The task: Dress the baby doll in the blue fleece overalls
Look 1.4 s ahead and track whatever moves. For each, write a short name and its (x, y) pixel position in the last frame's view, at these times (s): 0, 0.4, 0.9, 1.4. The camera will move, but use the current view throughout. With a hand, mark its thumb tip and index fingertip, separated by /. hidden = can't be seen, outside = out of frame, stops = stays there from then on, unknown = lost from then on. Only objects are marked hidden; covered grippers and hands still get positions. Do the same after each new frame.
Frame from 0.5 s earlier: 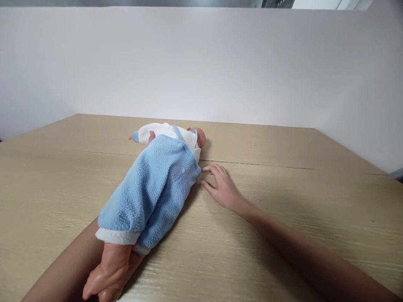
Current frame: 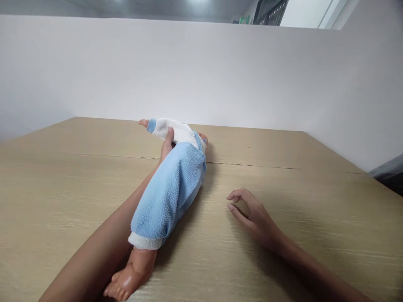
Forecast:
baby doll in blue fleece overalls: hidden hidden (202, 185) (211, 197)
right hand: (233, 205)/(231, 202) (232, 202)/(230, 201) (236, 190)/(235, 188) (275, 170)/(256, 169)

